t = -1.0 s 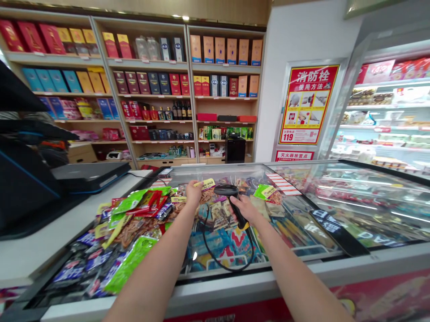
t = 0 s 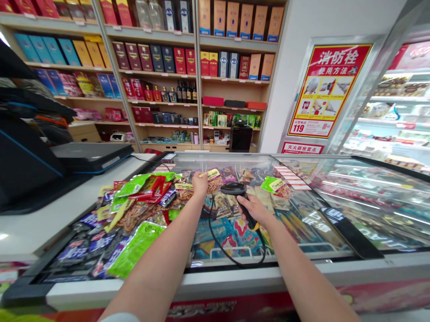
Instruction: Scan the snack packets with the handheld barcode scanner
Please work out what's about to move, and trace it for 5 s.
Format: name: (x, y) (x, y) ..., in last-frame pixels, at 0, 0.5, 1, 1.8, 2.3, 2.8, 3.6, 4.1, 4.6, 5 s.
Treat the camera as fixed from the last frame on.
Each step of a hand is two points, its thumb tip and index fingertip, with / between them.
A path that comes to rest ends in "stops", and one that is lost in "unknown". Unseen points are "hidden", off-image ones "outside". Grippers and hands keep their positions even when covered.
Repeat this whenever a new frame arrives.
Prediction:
black and yellow barcode scanner: (240, 198) (271, 191) (308, 200) (228, 191) (227, 195) (225, 200) (235, 196) (288, 190) (284, 190) (244, 190)
clear snack packet with yellow label: (213, 181) (249, 179) (292, 194) (293, 199) stops
clear snack packet with yellow label: (184, 191) (184, 191) (184, 191) (187, 194) (190, 178) (194, 178) (213, 176) (268, 172) (274, 179) (279, 185)
left hand: (206, 173)/(205, 175) (242, 172)/(241, 173) (285, 179)/(285, 179) (188, 186)/(177, 182) (181, 176)/(181, 175) (185, 176)/(184, 176) (204, 174)/(204, 174) (260, 170)/(259, 171) (255, 169)/(253, 170) (203, 189)/(199, 190)
right hand: (235, 197)/(240, 203) (265, 187)/(267, 195) (305, 194)/(302, 201) (223, 186)/(225, 194) (224, 191)/(226, 200) (219, 196)/(222, 202) (230, 190)/(233, 199) (282, 183)/(283, 192) (280, 184)/(279, 192) (238, 185)/(241, 194)

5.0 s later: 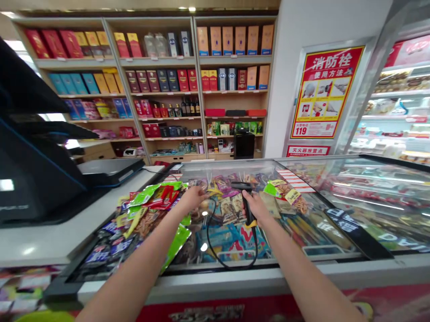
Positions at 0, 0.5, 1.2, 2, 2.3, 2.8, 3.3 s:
black and yellow barcode scanner: (246, 195) (232, 202) (226, 201) (227, 207) (236, 199) (279, 187) (284, 188)
green snack packet: (175, 245) (163, 257) (203, 188) (203, 190) (213, 190) (264, 182) (276, 188)
left hand: (208, 196)/(204, 197) (169, 248)/(164, 240) (200, 181)/(198, 183) (200, 184)/(200, 185) (210, 182)/(209, 184) (256, 175)/(257, 177) (263, 179)/(260, 177)
right hand: (240, 190)/(243, 199) (225, 196)/(229, 205) (221, 199)/(226, 203) (221, 208)/(227, 212) (230, 197)/(237, 203) (276, 180)/(276, 189) (281, 180)/(280, 187)

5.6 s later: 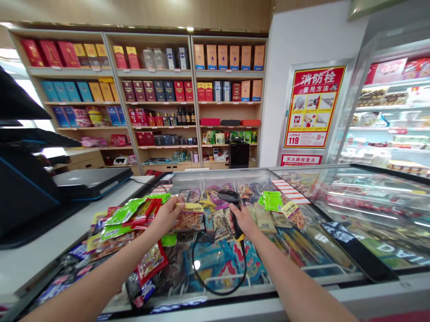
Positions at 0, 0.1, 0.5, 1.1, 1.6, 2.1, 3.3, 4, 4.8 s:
black and yellow barcode scanner: (234, 207) (235, 205) (232, 211) (227, 213) (229, 213) (275, 204) (245, 209) (241, 212) (242, 214)
clear snack packet with yellow label: (191, 217) (193, 213) (198, 201) (198, 199) (199, 195) (253, 194) (288, 211) stops
black and purple snack packet: hidden (192, 228) (192, 228) (192, 228) (192, 228) (192, 228) (201, 225) (214, 200) (217, 200)
right hand: (227, 203)/(231, 210) (228, 202)/(232, 209) (226, 209)/(231, 215) (223, 212)/(228, 219) (223, 210)/(229, 217) (269, 197)/(271, 207) (239, 204)/(243, 212) (235, 209)/(241, 216) (236, 210)/(240, 218)

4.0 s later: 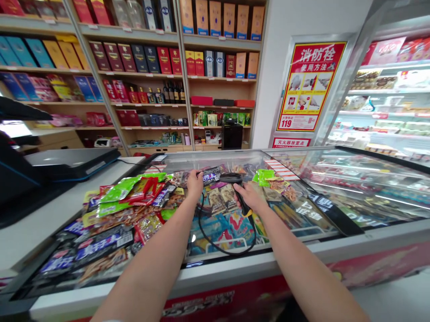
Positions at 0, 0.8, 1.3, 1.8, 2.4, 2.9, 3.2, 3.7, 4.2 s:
black and yellow barcode scanner: (236, 187) (237, 189) (243, 185) (285, 178) (250, 180) (230, 184) (233, 182) (233, 183) (240, 181)
black and purple snack packet: (211, 176) (214, 176) (220, 176) (269, 172) (274, 175) stops
black and purple snack packet: (163, 196) (163, 196) (163, 196) (163, 196) (163, 196) (167, 193) (178, 198) (181, 199) (212, 169)
left hand: (200, 174)/(201, 173) (202, 173)/(204, 173) (207, 173)/(210, 173) (259, 165)/(259, 165) (207, 171)/(205, 168) (164, 213)/(167, 201) (163, 206)/(168, 204) (168, 206)/(172, 196) (208, 166)/(205, 167)
right hand: (231, 185)/(236, 191) (232, 186)/(236, 193) (238, 180)/(240, 188) (282, 171)/(282, 180) (246, 174)/(249, 183) (226, 180)/(229, 187) (230, 178)/(232, 185) (229, 179)/(231, 185) (234, 176)/(238, 183)

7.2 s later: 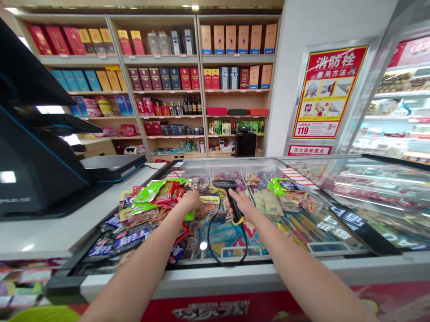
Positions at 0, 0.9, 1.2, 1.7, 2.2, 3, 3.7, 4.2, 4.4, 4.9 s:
black and yellow barcode scanner: (230, 195) (229, 196) (229, 194) (228, 198) (243, 184) (293, 188) (227, 189) (227, 190) (227, 193) (224, 198)
clear snack packet with yellow label: hidden hidden (191, 179) (190, 180) (215, 173) (254, 180) (288, 185) stops
green snack packet: (149, 191) (149, 191) (149, 191) (149, 191) (149, 191) (149, 191) (152, 192) (187, 182) (204, 177) (204, 180)
right hand: (226, 188)/(229, 197) (226, 190)/(228, 199) (227, 192)/(228, 201) (224, 195)/(226, 201) (239, 179)/(242, 188) (288, 180)/(289, 189) (222, 183)/(226, 192) (223, 185)/(225, 194) (222, 191)/(226, 196) (218, 196)/(224, 205)

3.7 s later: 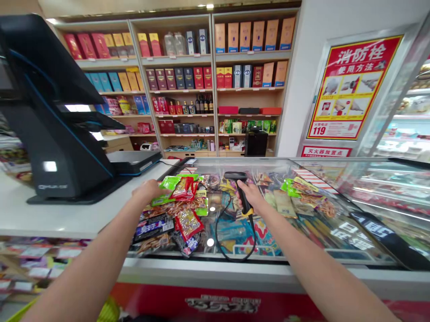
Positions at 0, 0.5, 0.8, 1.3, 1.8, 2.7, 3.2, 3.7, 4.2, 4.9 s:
black and yellow barcode scanner: (240, 186) (239, 187) (239, 191) (236, 195) (241, 188) (304, 181) (242, 178) (242, 185) (240, 188) (241, 190)
green snack packet: (168, 185) (200, 177) (217, 173) (217, 177) (227, 174) (295, 180) stops
red snack packet: (183, 188) (183, 188) (183, 188) (183, 188) (183, 188) (183, 188) (182, 185) (177, 185) (196, 180) (216, 173)
right hand: (235, 180)/(238, 189) (236, 182)/(237, 191) (235, 188)/(238, 193) (230, 193)/(236, 202) (236, 184)/(240, 192) (300, 174)/(299, 183) (238, 173)/(240, 182) (238, 183)/(240, 190) (236, 185)/(239, 191) (236, 186)/(240, 197)

